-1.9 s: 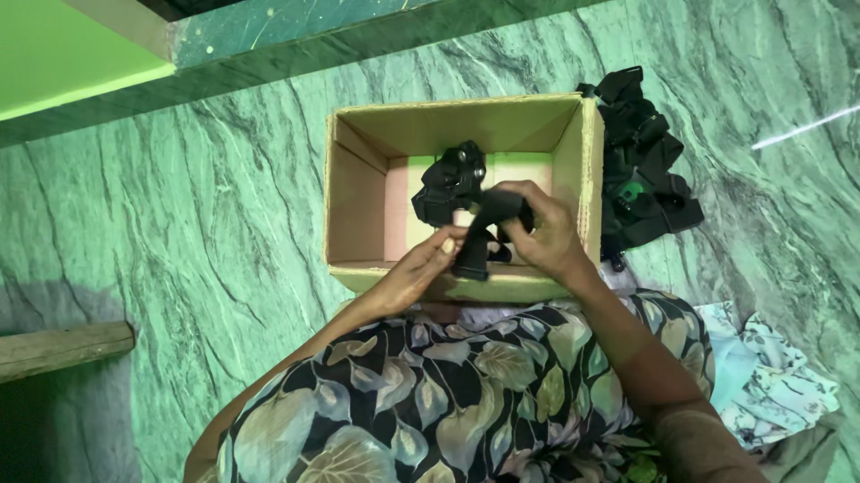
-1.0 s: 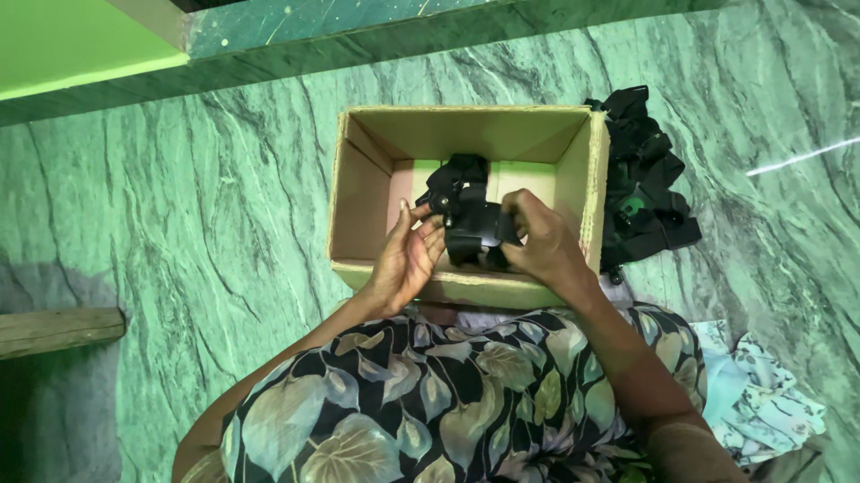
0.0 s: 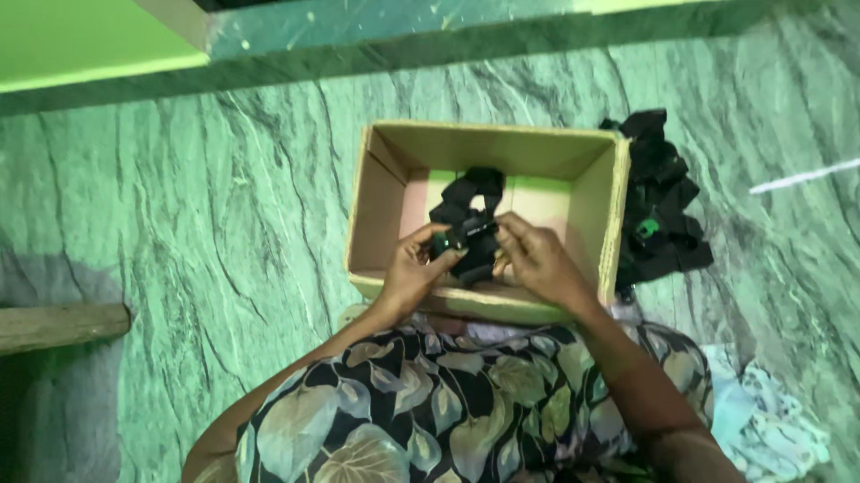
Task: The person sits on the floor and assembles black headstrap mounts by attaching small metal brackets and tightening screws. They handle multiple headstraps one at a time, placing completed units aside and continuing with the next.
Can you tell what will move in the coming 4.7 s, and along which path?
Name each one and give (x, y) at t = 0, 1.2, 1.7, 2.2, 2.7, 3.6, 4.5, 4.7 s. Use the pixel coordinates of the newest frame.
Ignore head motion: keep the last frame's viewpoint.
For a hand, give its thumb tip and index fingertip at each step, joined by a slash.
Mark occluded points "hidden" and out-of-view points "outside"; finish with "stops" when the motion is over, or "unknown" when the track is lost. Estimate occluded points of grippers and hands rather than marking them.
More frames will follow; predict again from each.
black headstrap mount: (469, 250) (468, 252) (468, 257) (461, 265) (453, 258) (463, 257) stops
left hand: (461, 255)/(458, 238) (469, 259)/(452, 204) (461, 252)/(465, 245) (460, 246)/(469, 250) (449, 239)/(460, 240) (463, 252)/(465, 248) (456, 248)/(462, 244) (454, 248)/(462, 243)
right hand: (494, 236)/(488, 235) (501, 244)/(501, 228) (493, 241)/(493, 240) (494, 255)/(491, 238) (490, 249)/(493, 228) (501, 251)/(506, 218) (491, 256)/(484, 235) (491, 254)/(477, 236)

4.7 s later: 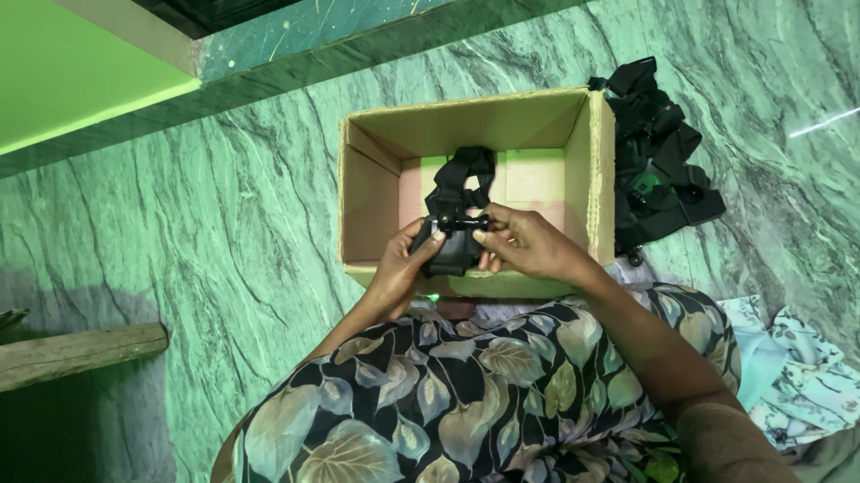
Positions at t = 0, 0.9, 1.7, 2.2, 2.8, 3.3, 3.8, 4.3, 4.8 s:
left hand: (439, 236)/(448, 229) (440, 232)/(446, 233) (454, 248)/(449, 233) (449, 244)/(447, 235) stops
right hand: (476, 238)/(463, 221) (481, 228)/(478, 232) (485, 227)/(486, 215) (485, 233)/(492, 211) (492, 230)/(495, 216) (490, 234)/(494, 204) (491, 222)/(492, 215) (490, 238)/(484, 203) (494, 229)/(489, 213)

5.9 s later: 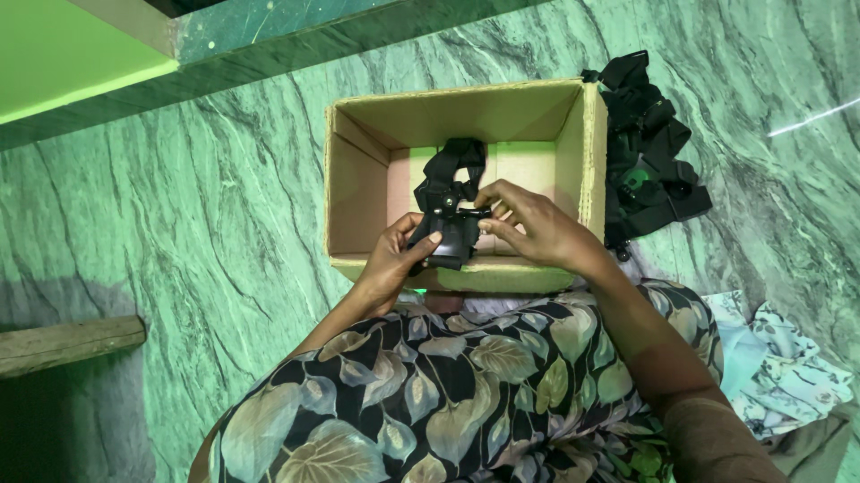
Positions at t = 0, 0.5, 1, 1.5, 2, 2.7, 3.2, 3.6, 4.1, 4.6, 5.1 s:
black thumbscrew: (476, 212) (476, 213) (472, 215) (477, 214) (471, 211) (479, 203) (486, 192) (474, 204) (468, 208) stops
left hand: (438, 237)/(439, 228) (438, 237)/(438, 228) (437, 237)/(437, 227) (437, 236)/(438, 227) (436, 237)/(418, 203) (433, 237)/(422, 206) (425, 230)/(427, 210) (423, 229)/(428, 211) (420, 228)/(424, 208) (430, 236)/(429, 210) (429, 234)/(426, 212)
right hand: (478, 227)/(477, 202) (480, 229)/(478, 204) (480, 224)/(482, 217) (479, 227)/(483, 203) (478, 228)/(475, 209) (485, 217)/(483, 197) (495, 203)/(486, 182) (484, 215)/(479, 192) (477, 223)/(483, 200) (481, 215)/(483, 203) (487, 228)/(482, 197)

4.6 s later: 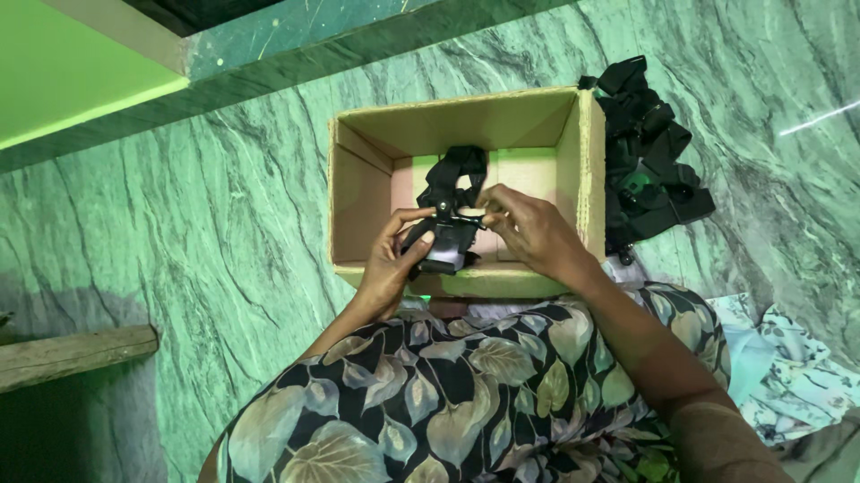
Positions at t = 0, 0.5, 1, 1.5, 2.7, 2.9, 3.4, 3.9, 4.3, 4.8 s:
right hand: (482, 218)/(484, 207) (488, 231)/(483, 201) (481, 234)/(483, 209) (488, 224)/(494, 213) (485, 220)/(490, 207) (480, 225)/(486, 216) (476, 223)/(483, 219) (476, 226)/(485, 223) (476, 236)/(478, 208) (482, 219)/(491, 227)

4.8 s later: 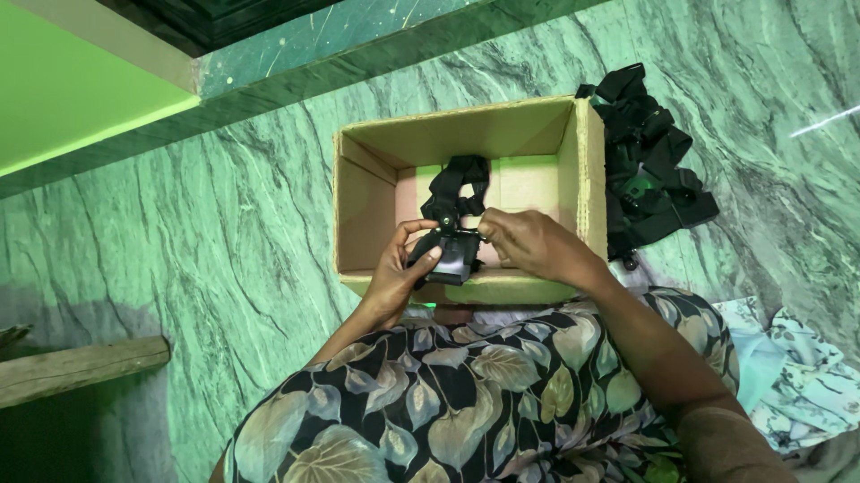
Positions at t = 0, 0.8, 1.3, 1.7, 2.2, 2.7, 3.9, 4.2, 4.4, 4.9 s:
right hand: (484, 229)/(494, 237) (483, 234)/(481, 217) (484, 245)/(480, 222) (484, 239)/(492, 227) (487, 249)/(483, 222) (480, 243)/(480, 226) (480, 241)/(485, 233) (481, 241)/(488, 236) (479, 239)/(483, 236) (481, 241)/(471, 234)

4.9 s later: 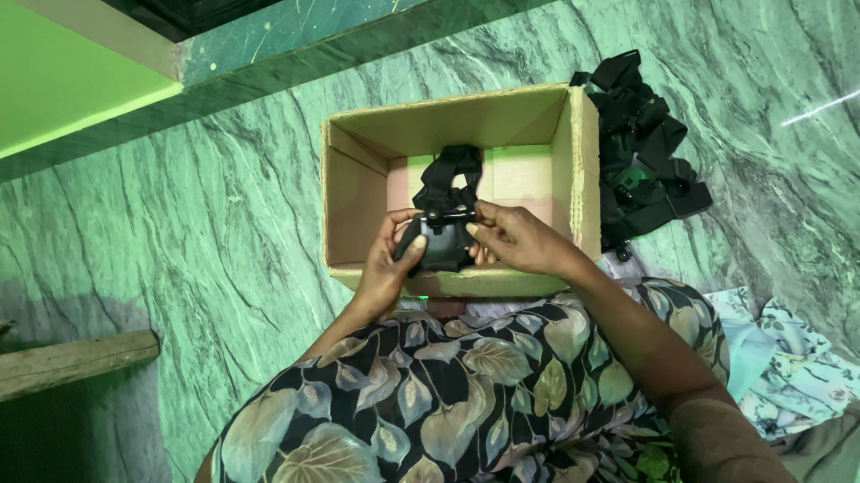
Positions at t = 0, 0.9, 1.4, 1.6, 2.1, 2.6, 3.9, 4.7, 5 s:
black headstrap mount: (438, 241) (440, 245) (495, 198) (651, 127) (727, 111) (637, 129) stops
black headstrap mount: (451, 173) (451, 173) (451, 173) (451, 173) (451, 173) (451, 173) (466, 204) (474, 224) (471, 200)
left hand: (425, 239)/(420, 214) (425, 238)/(430, 223) (416, 232)/(412, 204) (421, 233)/(418, 208) (443, 250)/(452, 232) (454, 252)/(459, 234) (455, 204)/(448, 195) (460, 227)/(452, 171) (476, 258)/(498, 209)
right hand: (473, 230)/(463, 224) (476, 228)/(467, 201) (546, 163)/(539, 146) (715, 120)/(721, 93) (848, 116)/(821, 97) (671, 84)/(661, 78) (582, 124)/(572, 119) (498, 214)/(507, 227) (529, 176)/(491, 161)

